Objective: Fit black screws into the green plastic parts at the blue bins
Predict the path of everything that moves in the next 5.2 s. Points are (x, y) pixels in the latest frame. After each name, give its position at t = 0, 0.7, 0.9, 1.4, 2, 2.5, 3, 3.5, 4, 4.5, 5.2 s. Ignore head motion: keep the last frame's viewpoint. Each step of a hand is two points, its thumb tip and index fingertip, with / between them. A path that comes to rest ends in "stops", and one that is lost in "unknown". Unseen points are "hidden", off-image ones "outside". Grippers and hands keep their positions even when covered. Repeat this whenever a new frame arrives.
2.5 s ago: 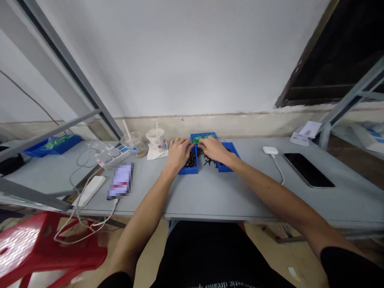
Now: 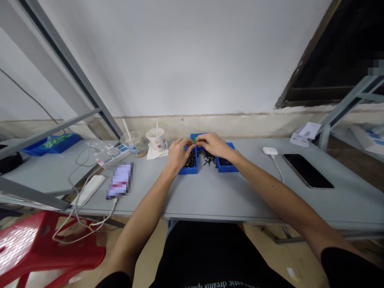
left hand: (194, 144)/(194, 144) (194, 144)/(196, 145) (194, 144)/(196, 147) (195, 144)/(196, 145) (194, 144)/(194, 145) (195, 144)/(195, 146) (194, 144)/(195, 146) (193, 147)/(193, 148) (187, 149)/(190, 147) (190, 146)/(195, 145) (191, 146)/(196, 144)
right hand: (198, 142)/(194, 146) (200, 141)/(196, 146) (201, 142)/(196, 147) (198, 143)/(196, 147) (196, 144)/(197, 147) (196, 143)/(200, 150) (197, 143)/(197, 149) (203, 153)/(205, 156) (209, 158)/(206, 162) stops

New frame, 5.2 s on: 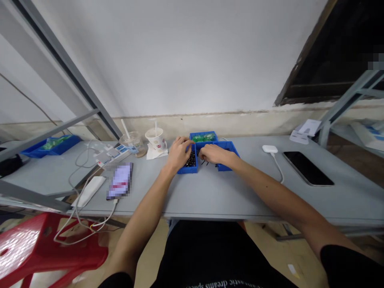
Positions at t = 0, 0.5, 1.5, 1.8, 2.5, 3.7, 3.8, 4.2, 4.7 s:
left hand: (190, 145)/(196, 144) (191, 146)/(196, 144) (200, 149)/(203, 148) (201, 150)/(203, 150) (200, 147)/(200, 148) stops
right hand: (208, 157)/(204, 161) (210, 156)/(205, 160) (206, 151)/(204, 152) (205, 150)/(203, 150) (201, 144)/(204, 148) (207, 155)/(205, 157) (206, 156)/(205, 159) (204, 156)/(203, 158) (199, 144)/(197, 144)

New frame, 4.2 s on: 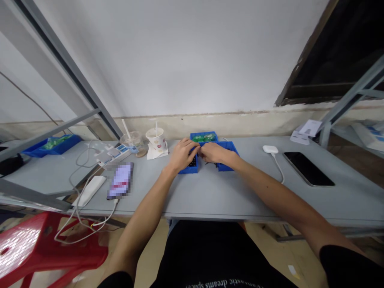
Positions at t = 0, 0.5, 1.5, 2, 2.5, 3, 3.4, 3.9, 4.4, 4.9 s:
right hand: (205, 156)/(203, 159) (200, 144)/(197, 144) (201, 143)/(200, 143) (198, 142)/(199, 145) (199, 143)/(200, 145) (204, 140)/(209, 145) (212, 148)/(213, 149) (204, 166)/(201, 169) (206, 168)/(203, 170) (211, 153)/(209, 155)

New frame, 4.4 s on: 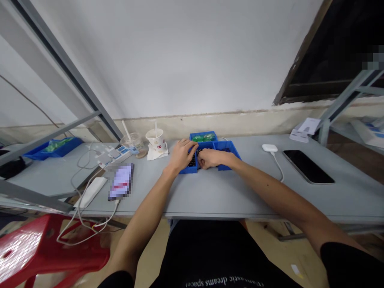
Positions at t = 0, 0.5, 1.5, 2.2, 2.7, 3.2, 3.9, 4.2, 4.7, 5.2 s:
right hand: (205, 167)/(203, 169) (211, 152)/(209, 154) (199, 148)/(198, 150) (197, 145)/(200, 146) (198, 142)/(198, 144) (199, 143)/(199, 146) (215, 138)/(215, 141) (210, 148)/(208, 152) (208, 145)/(207, 148) (196, 142)/(198, 145)

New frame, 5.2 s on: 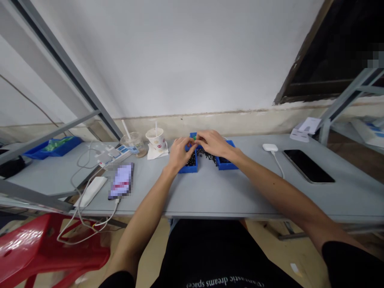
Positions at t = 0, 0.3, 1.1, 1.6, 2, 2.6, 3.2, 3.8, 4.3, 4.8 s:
right hand: (196, 141)/(198, 144) (194, 141)/(196, 144) (197, 136)/(197, 141) (197, 141)/(196, 140) (197, 145)/(195, 140) (219, 131)/(224, 133) (201, 159)/(200, 160) (201, 144)/(200, 142) (201, 144)/(198, 143) (200, 140)/(195, 142)

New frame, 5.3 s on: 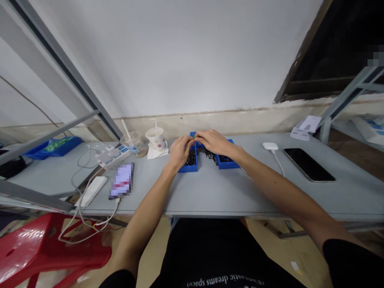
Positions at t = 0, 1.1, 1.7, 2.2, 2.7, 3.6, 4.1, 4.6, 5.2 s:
left hand: (194, 139)/(195, 143) (193, 141)/(192, 145) (194, 142)/(193, 146) (200, 146)/(200, 147) stops
right hand: (196, 139)/(196, 143) (202, 143)/(203, 147) (209, 150)/(206, 153) (205, 144)/(204, 142) (200, 146)/(198, 148) (200, 142)/(202, 145) (220, 138)/(227, 140) (208, 150)/(207, 154) (206, 150)/(207, 155)

